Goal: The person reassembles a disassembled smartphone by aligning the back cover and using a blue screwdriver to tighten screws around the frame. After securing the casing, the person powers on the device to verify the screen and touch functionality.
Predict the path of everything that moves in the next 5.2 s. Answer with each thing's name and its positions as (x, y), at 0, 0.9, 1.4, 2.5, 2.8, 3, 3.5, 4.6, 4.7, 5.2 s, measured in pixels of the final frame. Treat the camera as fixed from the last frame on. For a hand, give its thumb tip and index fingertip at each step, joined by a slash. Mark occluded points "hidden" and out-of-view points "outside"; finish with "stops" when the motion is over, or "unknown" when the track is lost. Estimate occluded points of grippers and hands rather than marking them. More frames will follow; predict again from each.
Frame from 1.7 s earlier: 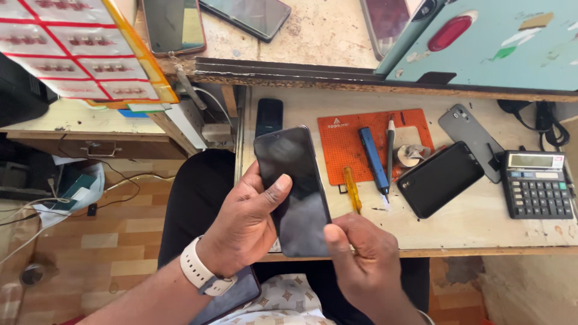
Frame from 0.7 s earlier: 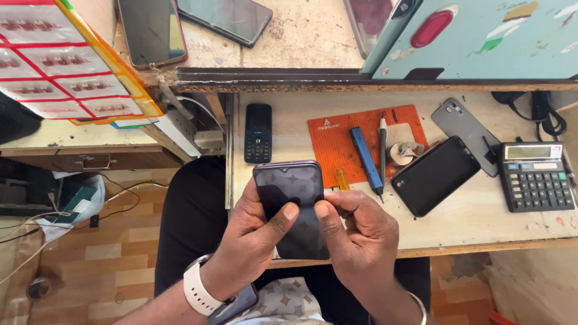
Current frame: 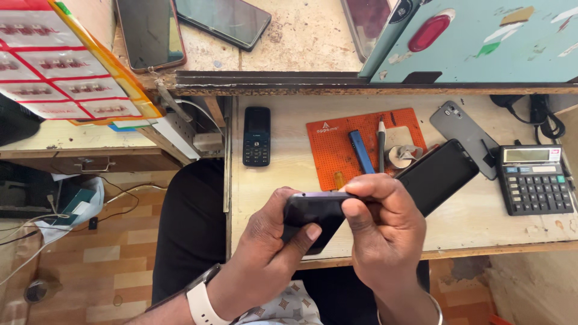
black touchscreen smartphone: (314, 217) (324, 192) (309, 206) (315, 195) (305, 202) (301, 202) (298, 201) (295, 198) stops
left hand: (319, 229)/(317, 203) (315, 246)/(285, 260) (299, 204)/(268, 228) (304, 221)/(273, 238) (286, 195)/(290, 186) (282, 199)/(289, 183) (278, 196)/(286, 179) (274, 193)/(282, 185) stops
right hand: (348, 202)/(353, 187) (341, 200)/(330, 195) (327, 211)/(315, 199) (326, 206)/(318, 197) (322, 216)/(337, 194) (316, 215)/(329, 199) (315, 217)/(334, 197) (313, 209)/(322, 195) stops

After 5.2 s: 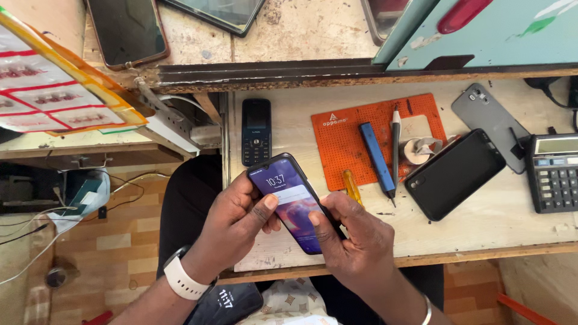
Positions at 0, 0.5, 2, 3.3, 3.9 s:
black touchscreen smartphone: (294, 204) (294, 202) (294, 215) (291, 222) (291, 221)
left hand: (272, 196)/(281, 186) (273, 196)/(282, 184) (272, 190)/(284, 182) (276, 188)/(294, 185) (278, 185)/(297, 182)
right hand: (314, 217)/(324, 202) (312, 216)/(328, 202) (323, 212)/(316, 209) (321, 219)/(322, 181) (325, 222)/(337, 178)

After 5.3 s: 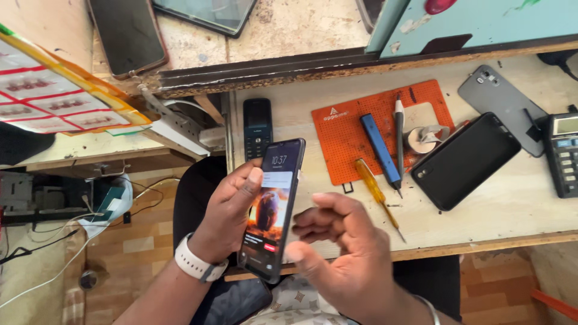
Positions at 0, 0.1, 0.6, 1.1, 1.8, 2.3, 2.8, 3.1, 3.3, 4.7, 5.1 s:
black touchscreen smartphone: (272, 209) (280, 207) (285, 204) (288, 201) (283, 207) (286, 216) (282, 184) (293, 176) (294, 177) (324, 225) (307, 250)
small white scrap of paper: hidden hidden hidden hidden hidden hidden (336, 167) hidden hidden (365, 208) (329, 238)
left hand: (257, 171)/(281, 175) (260, 175)/(282, 171) (262, 177)/(282, 171) (259, 176)/(282, 165) (265, 180)/(283, 166) (272, 186)/(290, 168) (251, 171)/(263, 152) (283, 199)/(291, 182) (281, 194)/(292, 173) (304, 249)/(301, 232) (302, 252)/(294, 238)
right hand: (300, 245)/(316, 199) (295, 239)/(312, 196) (307, 226)/(312, 193) (314, 219)/(320, 190) (318, 215)/(318, 183) (328, 201)/(326, 200) (335, 203)/(339, 168) (331, 198)/(323, 176) (322, 207)/(319, 179) (347, 227)/(351, 201) (321, 244)/(326, 232)

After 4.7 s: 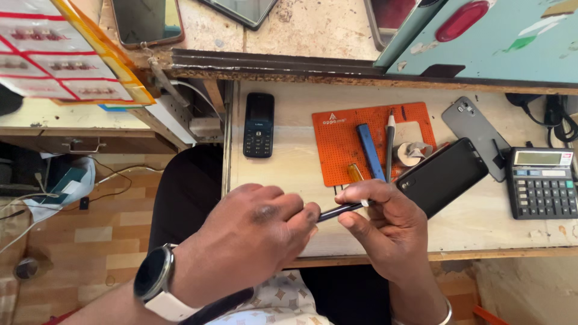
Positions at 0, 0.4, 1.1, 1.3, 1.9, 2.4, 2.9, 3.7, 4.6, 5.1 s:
black touchscreen smartphone: (327, 215) (306, 239) (306, 241) (306, 242) (283, 246) (275, 242) (279, 209) (290, 186) (318, 220) (326, 236)
small white scrap of paper: (364, 203) (325, 230) (322, 229) (323, 231) (302, 242) (311, 234) hidden hidden (420, 212) (403, 223)
left hand: (308, 235)/(308, 219) (304, 239)/(298, 225) (302, 235)/(301, 227) (302, 238)/(302, 228) (274, 246)/(272, 236) (251, 244)/(249, 228) (244, 203)/(247, 201) (276, 211)/(279, 185) (290, 237)/(301, 207) (300, 248)/(308, 229)
right hand: (345, 219)/(351, 196) (316, 236)/(323, 224) (310, 231)/(316, 224) (311, 232)/(318, 224) (297, 243)/(299, 233) (303, 239)/(311, 223) (417, 201)/(417, 198) (331, 200)/(355, 193) (408, 214)/(407, 193) (389, 227)/(390, 212)

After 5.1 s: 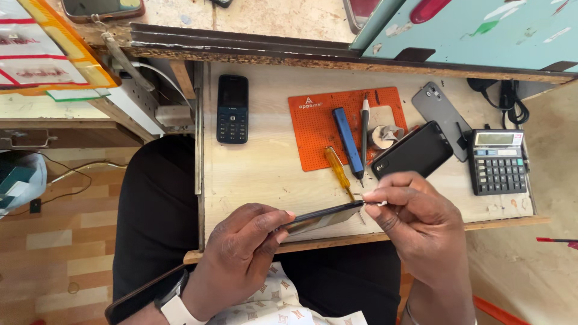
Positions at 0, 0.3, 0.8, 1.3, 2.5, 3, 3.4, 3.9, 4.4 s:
black touchscreen smartphone: (309, 221) (306, 220) (306, 222) (307, 227) (290, 227) (291, 172) (283, 187) (282, 179) (283, 180)
small white scrap of paper: (382, 203) (372, 195) (357, 203) (356, 227) (319, 220) (354, 186) (312, 220) (315, 203) (319, 203)
left hand: (283, 234)/(290, 215) (282, 233)/(291, 215) (283, 232)/(293, 214) (282, 228)/(286, 215) (271, 234)/(264, 213) (249, 202)/(252, 186) (278, 207)/(283, 186) (286, 205)/(290, 174) (288, 202)/(286, 183)
right hand: (369, 208)/(369, 194) (362, 198)/(368, 185) (363, 202)/(362, 193) (351, 232)/(351, 204) (315, 224)/(319, 213) (338, 192)/(357, 159) (305, 225)/(316, 186) (308, 213)/(310, 172) (310, 211)/(313, 170)

